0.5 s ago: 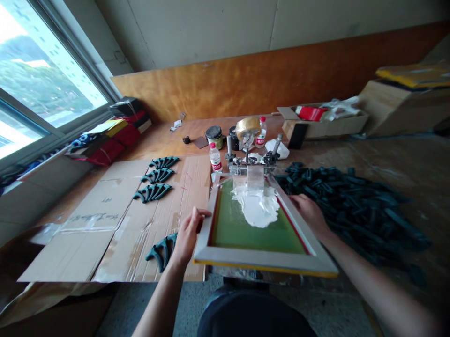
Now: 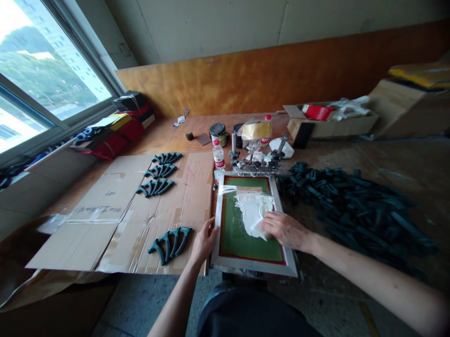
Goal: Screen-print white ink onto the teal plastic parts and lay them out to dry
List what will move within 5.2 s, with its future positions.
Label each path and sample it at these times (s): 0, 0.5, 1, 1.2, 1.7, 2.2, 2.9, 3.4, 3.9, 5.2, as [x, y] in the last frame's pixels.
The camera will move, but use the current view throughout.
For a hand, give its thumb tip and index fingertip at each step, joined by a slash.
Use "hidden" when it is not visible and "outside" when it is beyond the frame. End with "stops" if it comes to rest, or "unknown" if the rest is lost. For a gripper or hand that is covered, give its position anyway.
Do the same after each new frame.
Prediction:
green mesh printing screen frame: [252, 223] [253, 224] [271, 159] [273, 154] [273, 154] [273, 154] [273, 154] [273, 154] [260, 214] [257, 223]
ink-covered squeegee: [263, 225] [256, 209] hidden hidden hidden hidden hidden hidden [257, 174] [258, 187]
bunch of teal plastic handles: [175, 242] [175, 242] [175, 242] [175, 242] [175, 242] [176, 241] [155, 214] [153, 209] stops
teal plastic handle: [157, 251] [157, 251] [157, 251] [157, 251] [157, 251] [160, 244] [140, 215] [141, 212] stops
teal plastic handle: hidden hidden [262, 219] [258, 215] [143, 260] [151, 250] [132, 219] [135, 214] stops
teal plastic handle: hidden hidden hidden hidden hidden [323, 211] [258, 220] [255, 220] hidden hidden
left hand: [217, 226]/[216, 220] [218, 226]/[215, 219] [196, 161]/[211, 166] [226, 196]/[233, 202] [155, 250]/[162, 257] [165, 249]/[157, 249] [165, 223]/[158, 217] [171, 194]/[166, 190] [202, 198]/[214, 201] [215, 218]/[213, 210]
right hand: [266, 222]/[263, 227] [259, 216]/[252, 212] [276, 202]/[280, 202] [263, 219]/[267, 221] unknown

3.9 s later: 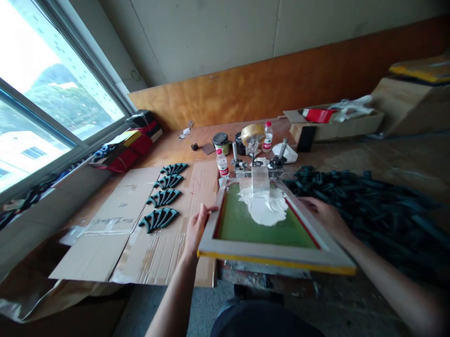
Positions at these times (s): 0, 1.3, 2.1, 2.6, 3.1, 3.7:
green mesh printing screen frame: [264, 220] [262, 230] [262, 163] [262, 163] [261, 222] [259, 230]
ink-covered squeegee: [260, 181] [262, 193] hidden hidden [260, 181] [275, 234]
teal plastic handle: hidden hidden [224, 240] [199, 250] [199, 248] [198, 246]
left hand: [206, 206]/[218, 209] [220, 225]/[219, 218] [225, 234]/[231, 244] [208, 222]/[204, 226] [208, 210]/[218, 212] [225, 234]/[222, 226]
right hand: [297, 203]/[291, 198] [262, 193]/[256, 179] [284, 236]/[285, 238] [304, 226]/[295, 222] [291, 216]/[286, 214] [276, 232]/[273, 239]

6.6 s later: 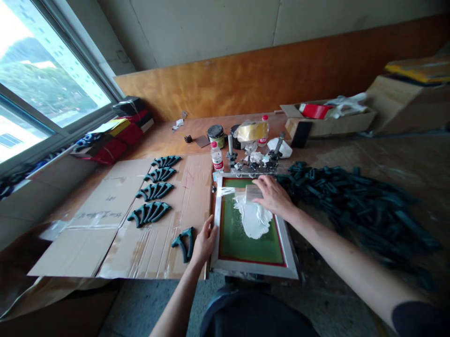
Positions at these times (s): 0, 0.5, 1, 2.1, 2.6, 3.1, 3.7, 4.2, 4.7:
green mesh printing screen frame: [252, 225] [252, 225] [253, 225] [261, 155] [261, 155] [254, 223] [248, 223] [251, 225] [269, 154]
ink-covered squeegee: [254, 193] [258, 215] [254, 186] hidden hidden [255, 183] [263, 233] [255, 205] hidden
teal plastic handle: hidden hidden hidden [163, 257] [164, 254] [167, 248] stops
teal plastic handle: hidden hidden hidden hidden [260, 223] hidden hidden hidden [161, 257]
left hand: [216, 226]/[213, 218] [216, 227]/[215, 220] [211, 215]/[213, 211] [172, 249]/[176, 262] [195, 179]/[203, 180] [208, 215]/[213, 212] [216, 227]/[214, 220] [217, 225]/[213, 217] [191, 164]/[207, 164]
right hand: [257, 197]/[257, 186] [265, 222]/[262, 227] [256, 186]/[250, 171] [339, 235]/[328, 232] [264, 223]/[254, 219] [285, 195]/[281, 192] [269, 229]/[267, 235] [257, 213]/[248, 204] [275, 203]/[280, 205]

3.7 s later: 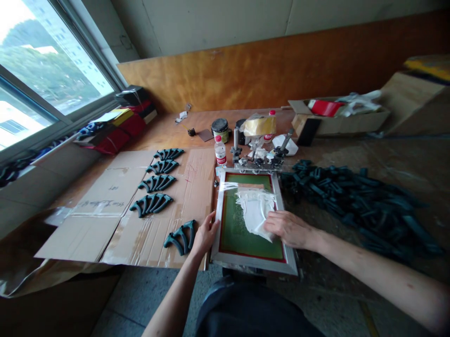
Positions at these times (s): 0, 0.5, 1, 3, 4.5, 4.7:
green mesh printing screen frame: [251, 219] [254, 221] [279, 150] [256, 221] [276, 174] [279, 151]
ink-covered squeegee: [264, 229] [257, 201] hidden [263, 148] stops
left hand: [218, 221]/[215, 214] [219, 219]/[215, 211] [197, 156]/[213, 157] [214, 215]/[215, 209] [196, 163]/[213, 166] [197, 157]/[210, 154]
right hand: [271, 226]/[268, 231] [259, 209]/[252, 200] [278, 200]/[283, 203] [289, 195]/[286, 188] unknown

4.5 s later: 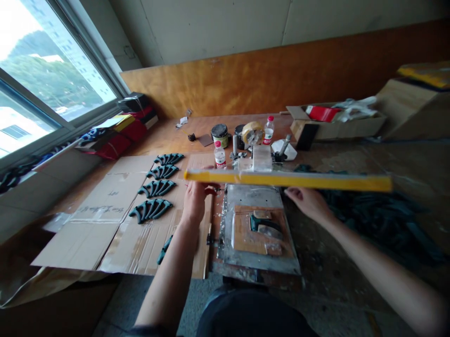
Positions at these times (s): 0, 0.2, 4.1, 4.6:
green mesh printing screen frame: [274, 181] [278, 158] [273, 157] [273, 157]
teal plastic handle: [264, 223] [263, 222] [246, 233] [246, 233]
clear bottle with red cap and label: [219, 155] hidden [186, 170] [279, 268]
folded white tissue: hidden hidden [316, 286] [318, 274]
left hand: [195, 170]/[212, 172] [196, 163]/[210, 160] [194, 175]/[189, 171] [263, 281]/[257, 258]

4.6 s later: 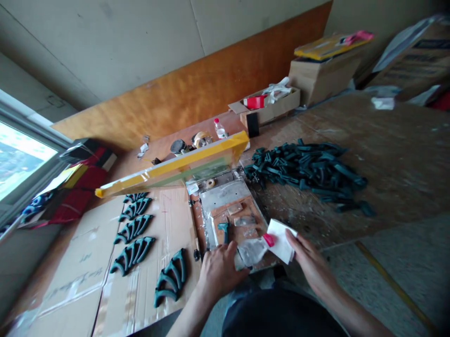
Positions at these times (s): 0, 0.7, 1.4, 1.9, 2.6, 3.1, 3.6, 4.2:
teal plastic handle: [225, 232] [225, 232] [225, 232] [225, 232] [221, 230] [237, 249] [249, 249] [256, 245]
clear bottle with red cap and label: [250, 252] [256, 242] [178, 224] [180, 197] [182, 169] stops
folded white tissue: [282, 240] [285, 238] hidden hidden [272, 231] [240, 236] [243, 229] [249, 223]
left hand: [244, 270]/[237, 251] [256, 257]/[247, 240] [175, 216]/[176, 215] unknown

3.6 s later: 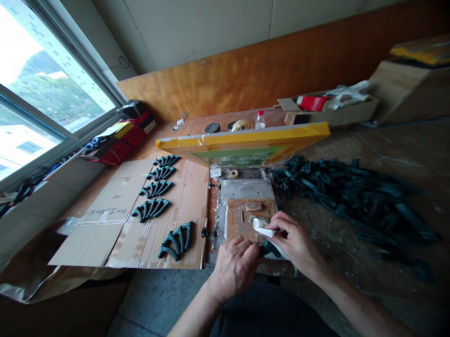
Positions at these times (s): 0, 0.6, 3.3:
teal plastic handle: [266, 249] [278, 248] hidden
folded white tissue: [264, 227] [273, 224] hidden
left hand: [263, 259]/[256, 258] [276, 261]/[271, 254] unknown
right hand: [264, 231]/[265, 236] [280, 227]/[273, 231] [282, 184]/[278, 183]

